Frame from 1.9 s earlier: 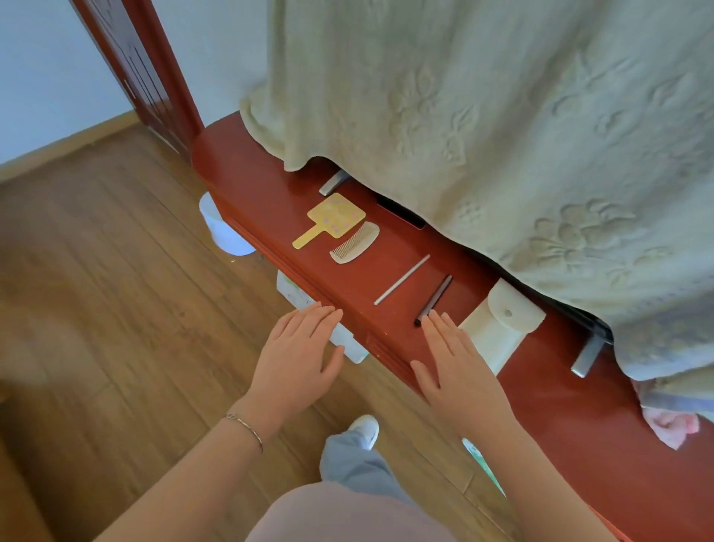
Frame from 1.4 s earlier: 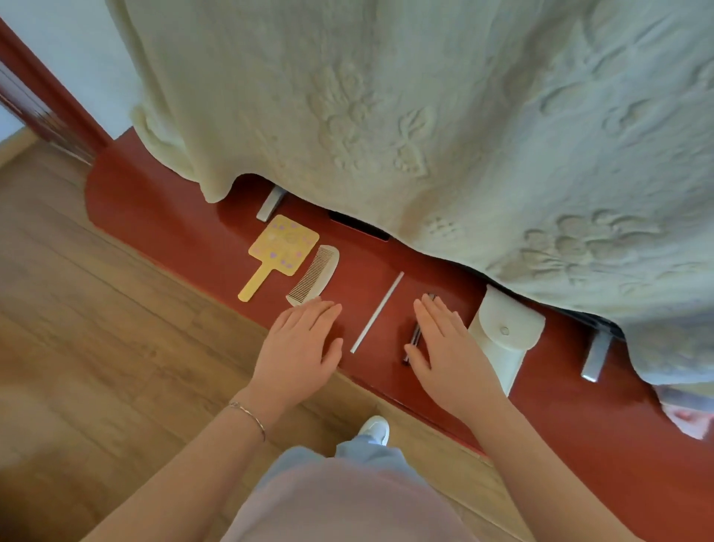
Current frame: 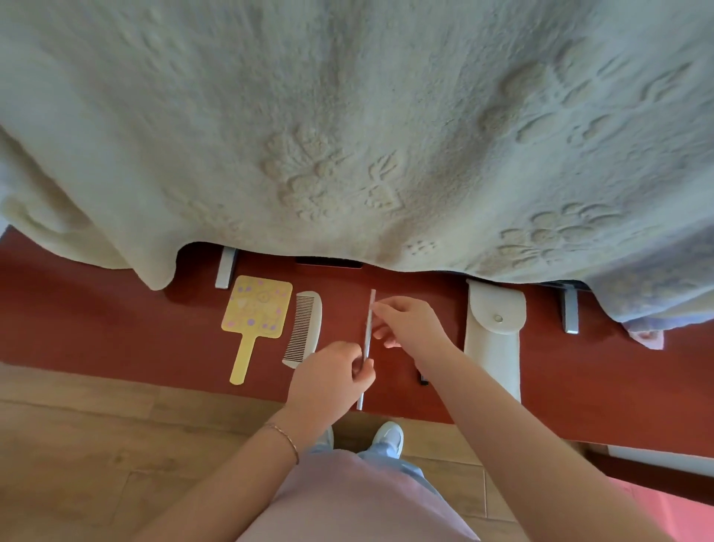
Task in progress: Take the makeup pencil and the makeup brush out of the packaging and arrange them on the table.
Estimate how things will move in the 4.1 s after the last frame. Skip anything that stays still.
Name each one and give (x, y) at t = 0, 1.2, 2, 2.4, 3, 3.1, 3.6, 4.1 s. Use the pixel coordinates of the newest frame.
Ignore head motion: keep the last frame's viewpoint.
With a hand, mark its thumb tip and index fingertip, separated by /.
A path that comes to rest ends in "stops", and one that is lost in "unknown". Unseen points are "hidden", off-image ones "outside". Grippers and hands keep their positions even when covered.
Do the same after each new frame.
thin white makeup pencil: (366, 350) (340, 370) (339, 352) (340, 345) (341, 346) (341, 347) (346, 337) (346, 337)
small clear pencil cap: hidden (371, 275) (351, 282) (350, 281) (352, 286) (352, 284) (354, 277) (354, 277)
dark makeup pencil: (422, 378) (422, 378) (422, 378) (422, 378) (422, 378) (422, 378) (421, 347) (404, 340)
left hand: (371, 356)/(356, 369) (344, 378)/(321, 396) (345, 350)/(329, 355) (347, 344)/(332, 345) (350, 344)/(331, 345) (351, 344)/(329, 346) (390, 341)/(366, 350) (411, 356)/(383, 357)
right hand: (376, 305)/(368, 313) (367, 265)/(365, 267) (347, 285)/(361, 289) (349, 284)/(361, 287) (353, 288)/(351, 277) (360, 288)/(357, 273) (417, 319)/(427, 329) (410, 321)/(410, 335)

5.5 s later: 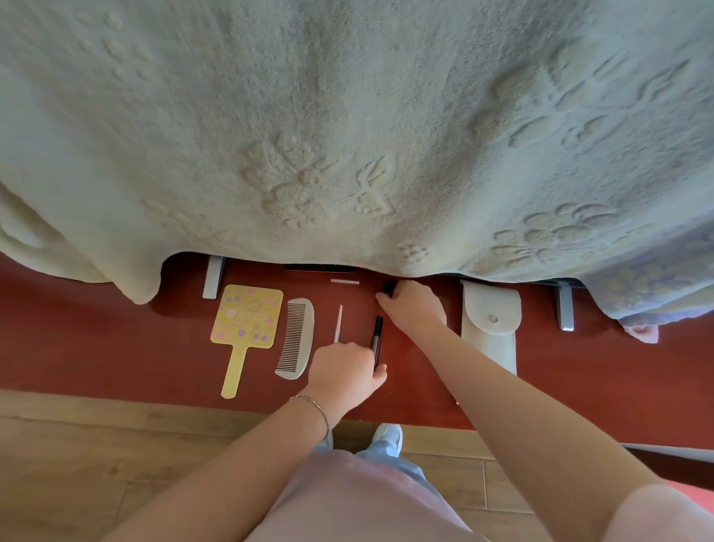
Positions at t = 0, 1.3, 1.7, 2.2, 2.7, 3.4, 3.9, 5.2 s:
dark makeup pencil: (375, 349) (397, 352) stops
cream brush pouch with snap flap: (490, 333) (490, 333) (488, 346) (483, 368) (472, 383) (443, 408) (446, 414) (415, 403)
makeup brush in clear sleeve: hidden hidden hidden hidden hidden hidden (486, 338) (453, 333)
left hand: (387, 357)/(358, 369) (469, 368)/(440, 367) (478, 355)/(452, 358) (491, 342)/(464, 334) (472, 348)/(460, 328) (451, 387)/(451, 361) (455, 392)/(454, 370) (414, 380)/(418, 365)
right hand: (381, 294)/(396, 308) (496, 329)/(509, 312) (481, 325)/(496, 293) (497, 334)/(484, 326) (504, 334)/(486, 331) (470, 325)/(471, 338) (492, 313)/(490, 311) (467, 301)/(465, 289)

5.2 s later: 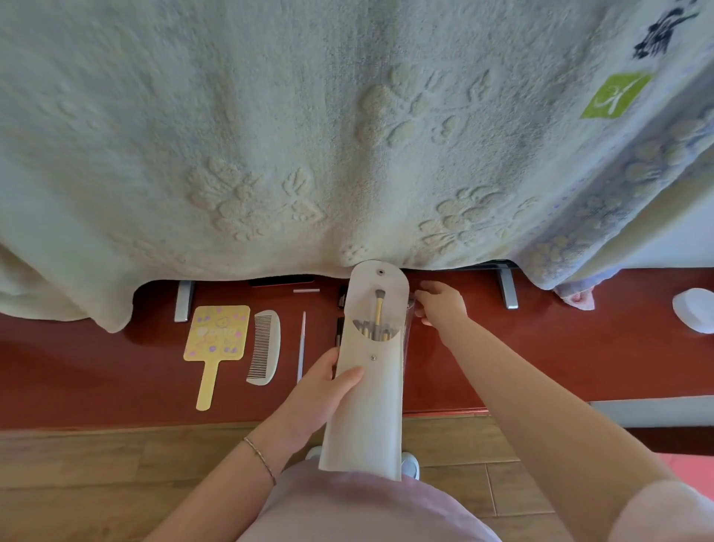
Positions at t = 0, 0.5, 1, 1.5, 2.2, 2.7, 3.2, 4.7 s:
cream brush pouch with snap flap: (368, 382) (391, 382) (388, 381) (350, 378) (362, 376) (383, 371) (390, 366) (403, 362)
makeup brush in clear sleeve: (409, 324) (402, 326) (394, 327) (385, 329) stops
makeup brush in clear sleeve: (378, 313) (407, 315) (436, 307) (405, 340) (406, 326) stops
left hand: (365, 362)/(369, 349) (393, 363)/(393, 346) (389, 365)/(395, 353) (340, 359)/(351, 348) (354, 359)/(361, 347) (380, 341)/(386, 334) (387, 322)/(412, 338) (406, 324)/(406, 316)
right hand: (417, 293)/(416, 283) (402, 306)/(411, 314) (458, 271)/(454, 286) (411, 301)/(412, 315) (410, 282)/(397, 297) (414, 319)/(402, 312) (413, 338)/(402, 327) (407, 326)/(405, 321)

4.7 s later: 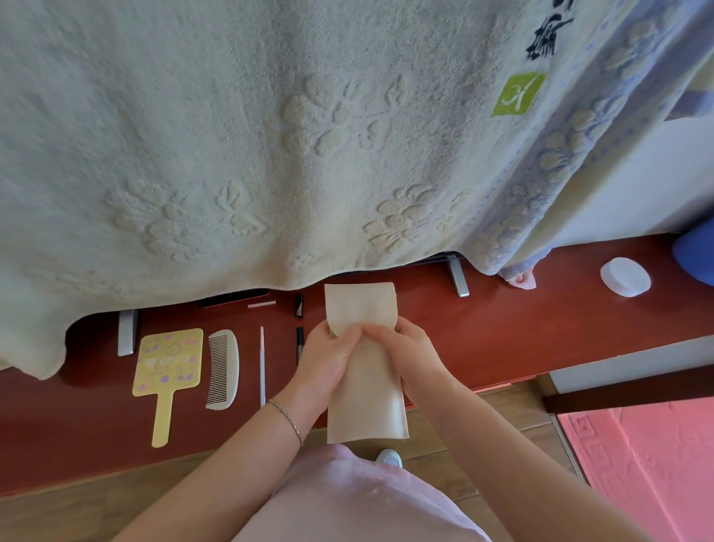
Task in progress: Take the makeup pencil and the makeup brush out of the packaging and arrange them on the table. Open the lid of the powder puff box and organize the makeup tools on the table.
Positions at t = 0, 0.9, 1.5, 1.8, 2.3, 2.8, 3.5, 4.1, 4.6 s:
cream brush pouch with snap flap: (365, 363) (415, 327) stops
left hand: (362, 325)/(363, 318) (408, 329)/(414, 317) (402, 348)/(406, 328) (447, 358)/(453, 339) (547, 381)/(553, 361) (582, 377)/(590, 354) (613, 308)/(602, 287) (629, 297)/(603, 286) (609, 277)/(608, 286)
right hand: (363, 328)/(362, 323) (425, 303)/(428, 295) (450, 335)/(460, 305) (536, 397)/(559, 369) (656, 503)/(694, 480) (691, 452)/outside (678, 349)/(684, 321) (620, 287)/(618, 248) (650, 284)/(634, 245)

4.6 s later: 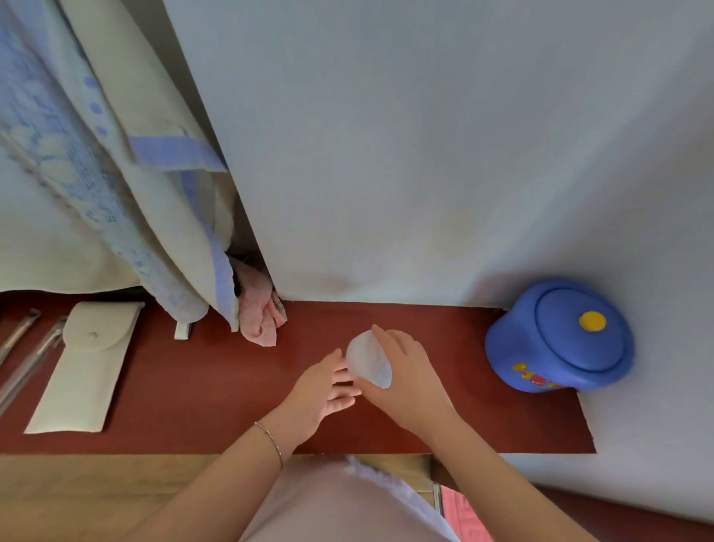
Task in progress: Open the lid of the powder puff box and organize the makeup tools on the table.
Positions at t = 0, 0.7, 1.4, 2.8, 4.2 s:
round white powder puff box: (369, 359) (327, 367) (237, 384) (159, 388) (135, 389)
left hand: (344, 352)/(359, 361) (305, 334)/(345, 352) (215, 383)/(215, 367) (131, 404)/(137, 390) outside
right hand: (358, 374)/(372, 319) (330, 370)/(344, 317) (273, 368)/(259, 338) (188, 359)/(166, 341) outside

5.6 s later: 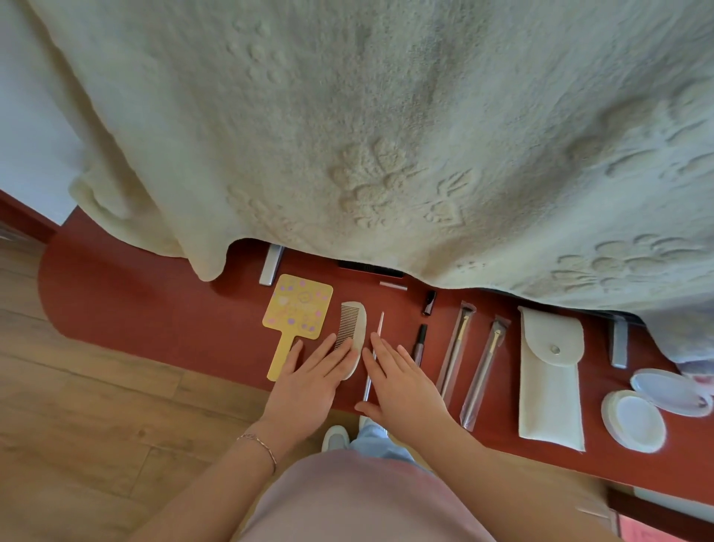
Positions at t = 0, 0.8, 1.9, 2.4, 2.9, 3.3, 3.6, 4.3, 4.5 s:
small clear pencil cap: (393, 285) (386, 283) (385, 282) (384, 299) (384, 301) (387, 294) stops
dark makeup pencil: (418, 349) (418, 349) (418, 349) (418, 349) (418, 349) (418, 349) (415, 363) (394, 366) (395, 364)
left hand: (329, 386)/(353, 351) (310, 365)/(310, 327) (322, 372)/(309, 330) (338, 380)/(347, 350) (331, 384)/(337, 353) (354, 385)/(362, 350) (387, 398)/(397, 369) (380, 401)/(386, 369) (381, 401)/(395, 370)
right hand: (358, 418)/(370, 359) (391, 301)/(390, 270) (395, 304)/(387, 299) (393, 295)/(381, 285) (391, 293)/(381, 286) (423, 323)/(413, 306) (437, 388)/(419, 352) (410, 375)/(395, 337) (434, 347)/(426, 316)

